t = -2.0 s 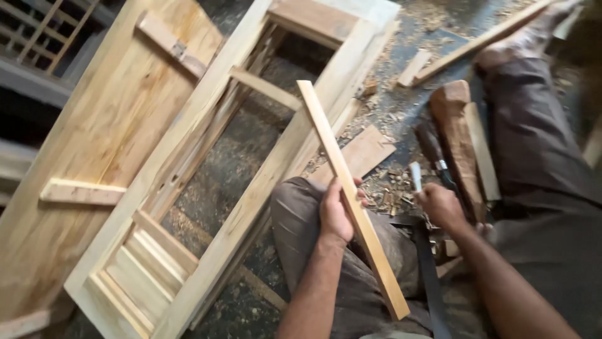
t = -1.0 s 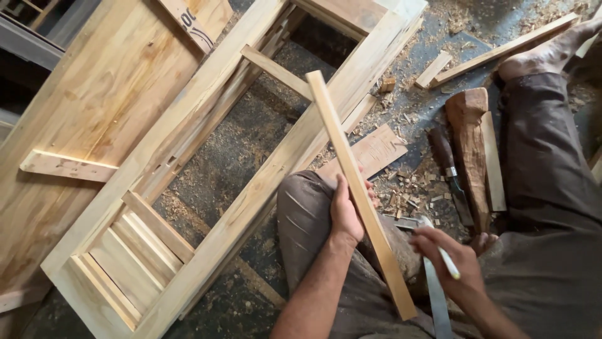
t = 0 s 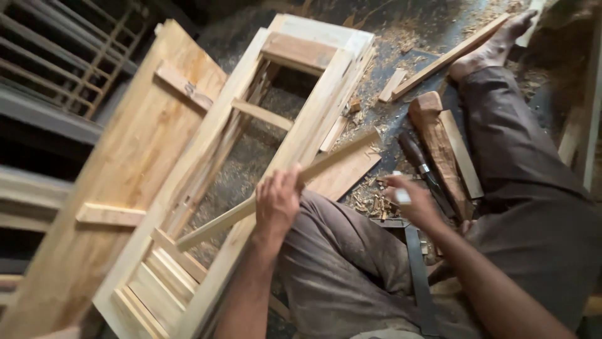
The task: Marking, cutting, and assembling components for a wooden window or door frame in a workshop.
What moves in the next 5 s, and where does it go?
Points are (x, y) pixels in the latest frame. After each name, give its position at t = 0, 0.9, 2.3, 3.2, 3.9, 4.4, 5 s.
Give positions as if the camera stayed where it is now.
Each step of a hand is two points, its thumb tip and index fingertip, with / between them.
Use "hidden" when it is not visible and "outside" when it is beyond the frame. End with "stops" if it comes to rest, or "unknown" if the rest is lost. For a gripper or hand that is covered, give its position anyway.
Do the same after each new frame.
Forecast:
long thin wooden strip: (280, 190) (326, 173) (313, 209) stops
white pen: (400, 189) (402, 159) (359, 114) (368, 169) (373, 168) (389, 167) (355, 178)
small wooden block: (354, 105) (354, 105) (345, 112) (354, 162) stops
left hand: (297, 189)/(300, 168) (342, 169)/(334, 169) (336, 143)/(334, 150) (347, 165)/(348, 163) (352, 161)/(353, 159) (351, 161)/(349, 160) (355, 157)/(356, 154)
right hand: (387, 193)/(384, 182) (392, 161)/(396, 152) (354, 110)/(352, 111) (358, 167)/(365, 156) (363, 167)/(370, 157) (380, 161)/(387, 151) (351, 176)/(349, 163)

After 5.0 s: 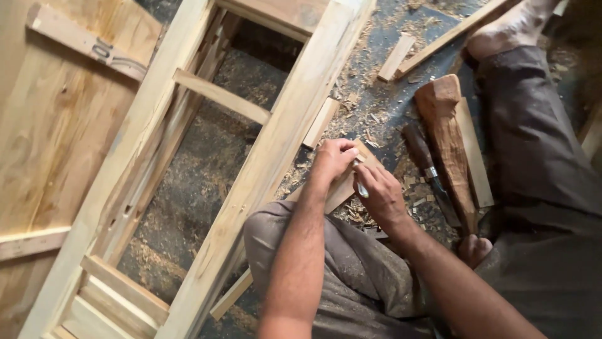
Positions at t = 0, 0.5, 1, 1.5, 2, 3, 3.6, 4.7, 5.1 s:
white pen: (360, 183) (360, 183) (401, 178) (231, 95) (217, 98) (224, 70) (340, 118) (360, 152) (339, 161)
small wooden block: (359, 158) (360, 159) (358, 139) hidden hidden (230, 96) (210, 92) (140, 276) (142, 274)
left hand: (356, 150)/(355, 144) (356, 153)/(356, 147) (349, 135)/(345, 125) (215, 94)/(220, 92) (211, 91)/(212, 96) (212, 96)/(214, 94) (216, 89)/(206, 94) (148, 280)/(128, 273) (154, 277)/(128, 272)
right hand: (355, 180)/(355, 165) (359, 185)/(356, 166) (384, 178)/(390, 167) (230, 111)/(216, 96) (214, 106)/(206, 97) (218, 88)/(222, 88) (309, 135)/(311, 142) (371, 148)/(372, 147) (344, 158)/(347, 158)

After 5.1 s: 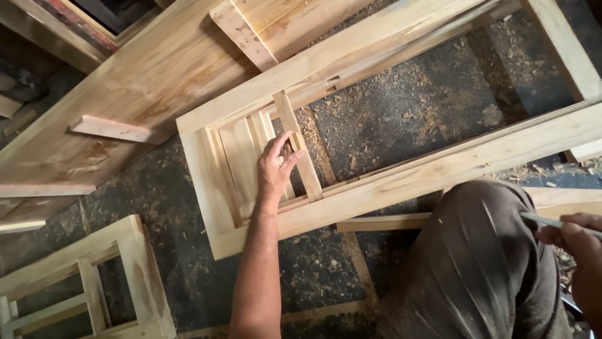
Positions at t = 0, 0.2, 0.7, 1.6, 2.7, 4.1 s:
long thin wooden strip: (414, 221) (414, 221) (414, 221) (414, 221) (414, 221) (458, 203)
white pen: (560, 224) (540, 206) (335, 148) (276, 148) hidden outside
small wooden block: (296, 142) (299, 144) (293, 153) (298, 152) (357, 262) (357, 262)
left hand: (303, 154)/(290, 130) (305, 155)/(292, 133) (300, 162)/(286, 142) (308, 162)/(295, 144) (341, 263)/(334, 239) (555, 227)/(593, 200)
right hand: (575, 230)/(570, 230) (534, 206)/(526, 205) (329, 156)/(331, 152) (297, 160)/(304, 157) outside (579, 302)/(585, 294)

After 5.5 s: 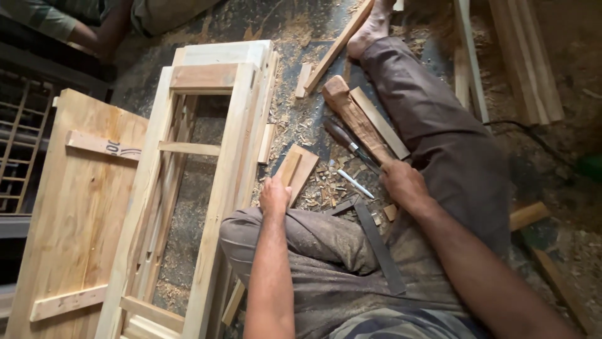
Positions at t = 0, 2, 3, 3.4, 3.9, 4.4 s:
long thin wooden strip: (263, 235) (343, 227) (344, 216) (345, 220) (343, 216) (342, 212)
wooden marking gauge: hidden (494, 156) (451, 166) (465, 166) (471, 170) (480, 169)
left hand: (288, 188)/(278, 180) (282, 179)/(297, 176) (295, 173)/(307, 173) (293, 172)/(304, 171) (299, 175)/(308, 174) (308, 179)/(303, 174)
right hand: (381, 175)/(382, 169) (485, 180)/(495, 175) (432, 194)/(462, 179) (445, 194)/(477, 181) (451, 196)/(477, 178) (462, 195)/(487, 194)

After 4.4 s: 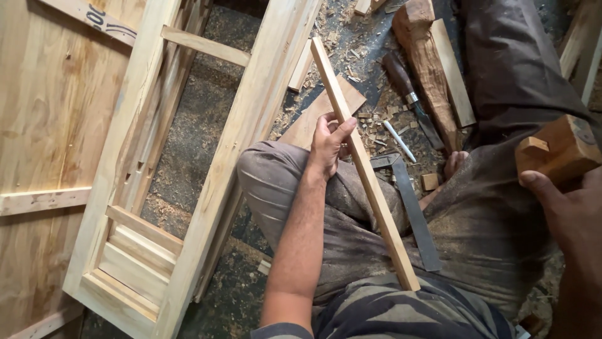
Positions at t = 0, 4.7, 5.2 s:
long thin wooden strip: (364, 164) (145, 134) (146, 138)
wooden marking gauge: (559, 153) hidden (529, 105)
left hand: (352, 121)/(341, 114) (157, 117)/(138, 112) (160, 135)/(151, 132)

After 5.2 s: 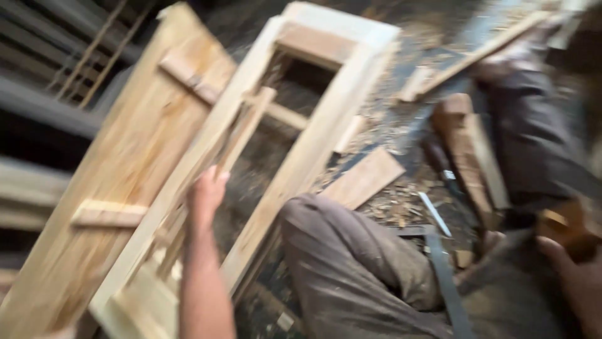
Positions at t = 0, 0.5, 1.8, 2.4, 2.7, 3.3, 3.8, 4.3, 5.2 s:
long thin wooden strip: (216, 174) (392, 229) (422, 224) (416, 238) (436, 225) (411, 184) (409, 239) (419, 247) hidden
wooden marking gauge: (569, 229) (577, 252) (532, 241) (485, 196) (492, 200) (530, 261) (484, 258) (501, 245) hidden
left hand: (229, 175)/(221, 170) (395, 222)/(396, 205) (420, 218)/(415, 201) (421, 221)/(417, 207) (423, 204)/(442, 204) (409, 187)/(423, 182) (386, 187)/(395, 189) (407, 207)/(407, 208) unknown
right hand: (549, 244)/(583, 255) (550, 267)/(596, 254) (505, 255)/(529, 229) (474, 208)/(482, 195) (482, 223)/(486, 198) (502, 284)/(520, 235) (473, 293)/(501, 245) (480, 274)/(518, 232) unknown

